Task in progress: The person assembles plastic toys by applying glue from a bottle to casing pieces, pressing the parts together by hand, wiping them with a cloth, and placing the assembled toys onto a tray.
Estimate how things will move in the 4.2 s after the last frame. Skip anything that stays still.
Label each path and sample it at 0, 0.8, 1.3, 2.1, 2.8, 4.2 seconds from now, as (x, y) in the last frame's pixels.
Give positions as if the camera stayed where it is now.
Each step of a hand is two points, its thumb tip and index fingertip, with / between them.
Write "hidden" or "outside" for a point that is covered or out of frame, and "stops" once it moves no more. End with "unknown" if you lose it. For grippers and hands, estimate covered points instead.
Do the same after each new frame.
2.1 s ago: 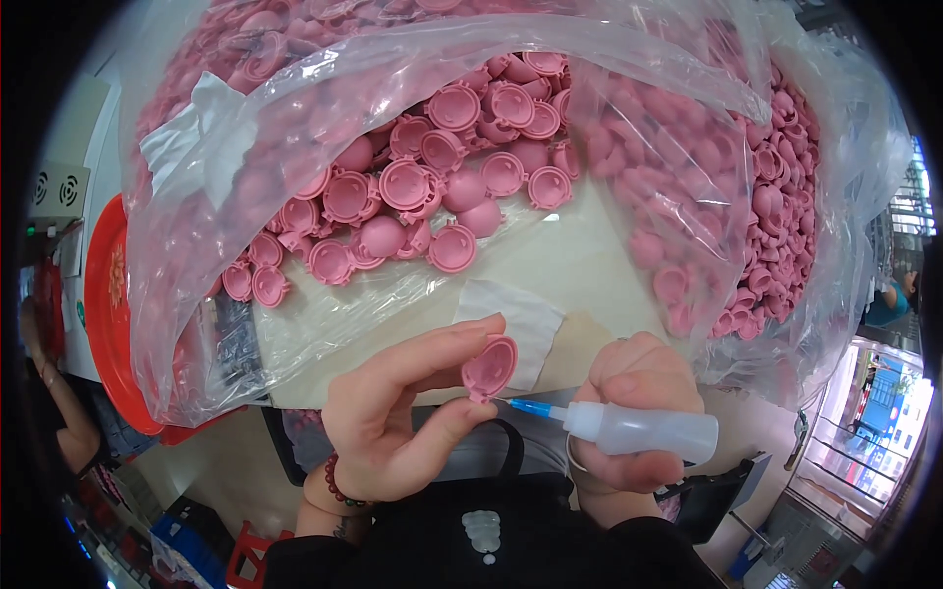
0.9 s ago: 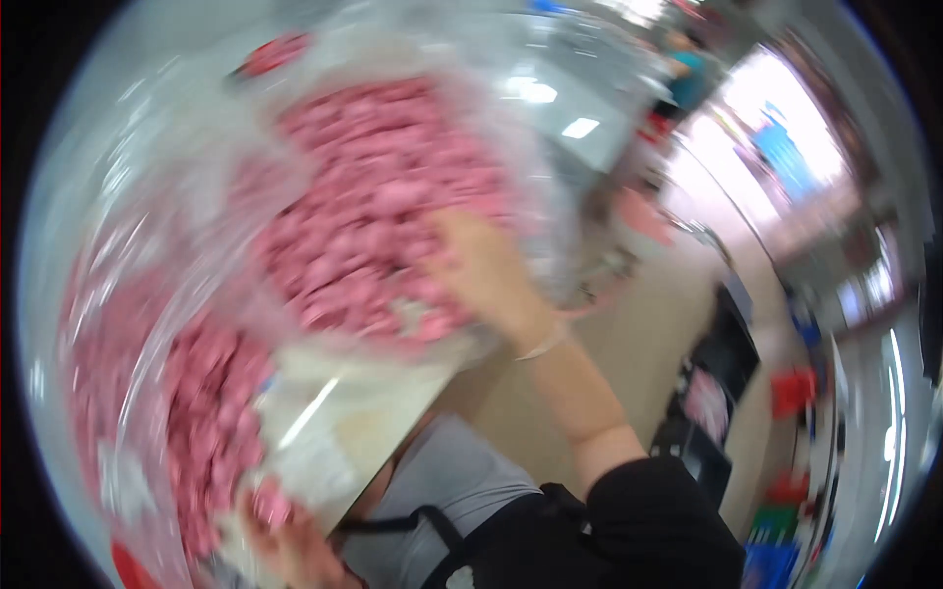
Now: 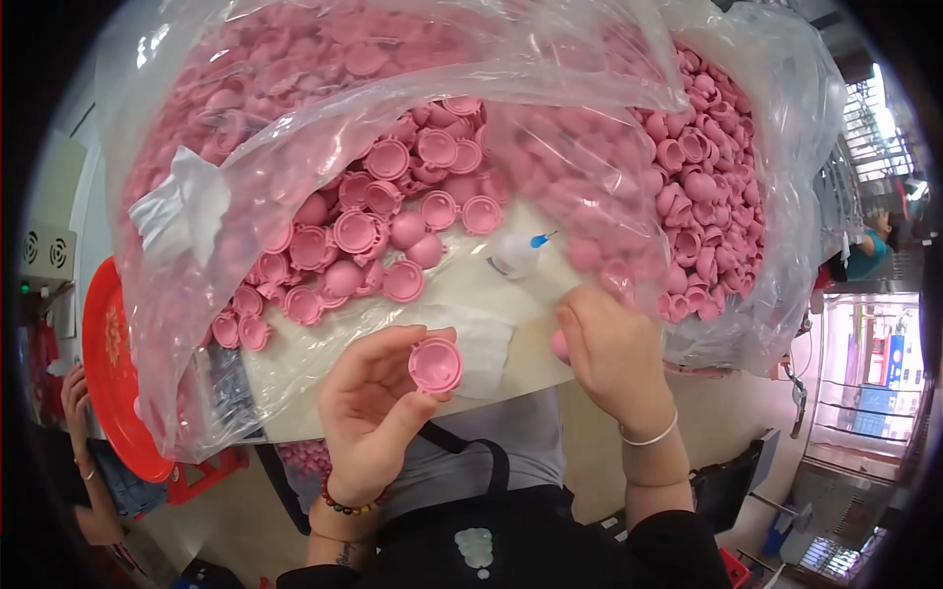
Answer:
white wiping cloth: (474, 348) (474, 348) (474, 348) (474, 348) (474, 348) (427, 432)
pink hollow casing half: (435, 365) (442, 374) (473, 384) (463, 394) (456, 399) hidden
pink domed casing half: (561, 345) (550, 327) (504, 395) (471, 388) (463, 394) hidden
left hand: (429, 394)/(409, 324) (442, 405)/(413, 335) (464, 411)/(448, 348) (458, 406)/(449, 356) (471, 414)/(448, 364) (448, 427)/(434, 385)
right hand: (566, 319)/(573, 315) (561, 343)/(565, 309) (489, 419)/(498, 350) (460, 421)/(469, 341) (452, 444)/(457, 349) (469, 460)/(478, 454)

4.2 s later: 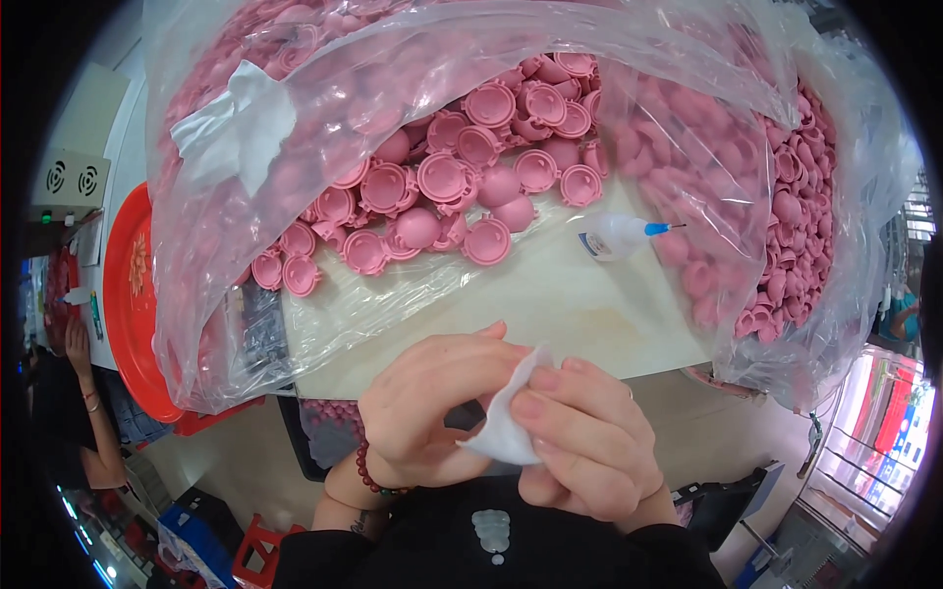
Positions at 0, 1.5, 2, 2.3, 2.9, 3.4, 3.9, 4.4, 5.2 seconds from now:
glue bottle with blue nozzle: (614, 236) (614, 236) (614, 236) (614, 236) (613, 237) (665, 396) (659, 347) (672, 412) (673, 408)
white wiping cloth: (508, 417) (531, 327) (531, 319) (509, 323) (524, 318) stops
pink hollow casing half: (301, 275) (301, 275) (301, 275) (301, 275) (285, 293) (586, 386) (519, 354) (524, 363) (536, 364)
left hand: (516, 408)/(518, 362) (126, 343)/(117, 331) (516, 411)/(510, 364) (477, 388)/(463, 362) (299, 301)/(288, 286) (569, 392)/(598, 350) (520, 381)/(515, 302) (514, 393)/(499, 296) (529, 404)/(515, 310)
right hand: (541, 450)/(552, 445) (530, 381)/(522, 351) (571, 347)/(563, 315) (553, 356)/(550, 316) (594, 256)/(617, 219) (688, 407)/(654, 330) (689, 371)/(634, 296) (688, 486)/(634, 365) (651, 483)/(631, 361)

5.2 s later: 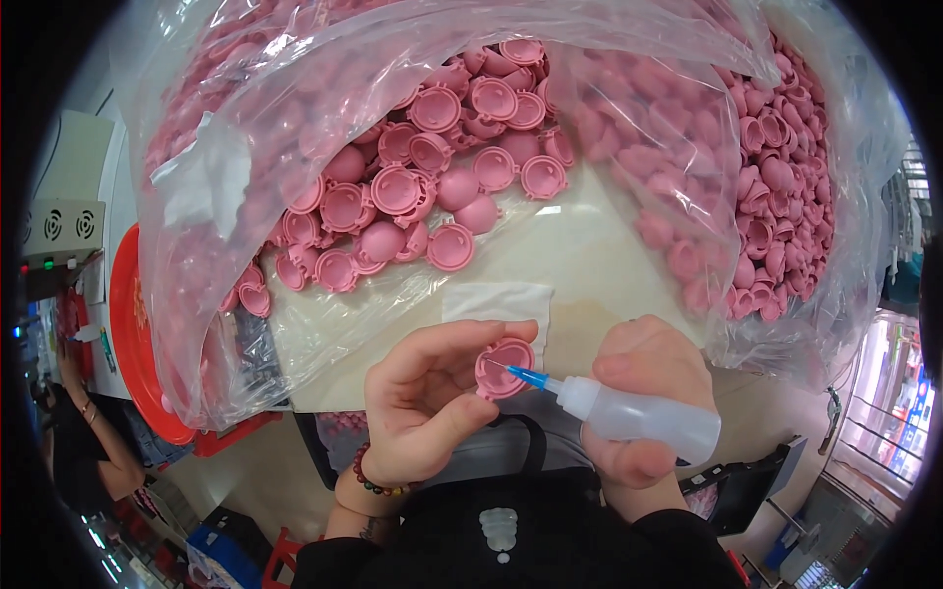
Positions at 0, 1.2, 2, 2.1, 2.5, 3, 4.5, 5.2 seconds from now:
glue bottle with blue nozzle: (634, 417) (636, 428) (609, 238) (601, 236) (588, 237) stops
pink hollow casing half: (504, 368) hidden (449, 371) (450, 370) (427, 362) (437, 391) (470, 360) (527, 389)
pink domed casing half: hidden hidden hidden hidden hidden (772, 257) (606, 319) (554, 387)
right hand: (622, 493)/(597, 362) (665, 511)/(597, 380) (596, 256)/(630, 192) (586, 260)/(619, 197) (784, 252)/(799, 231) (758, 242)/(768, 219) (622, 346)/(617, 298) (543, 426)/(564, 351)

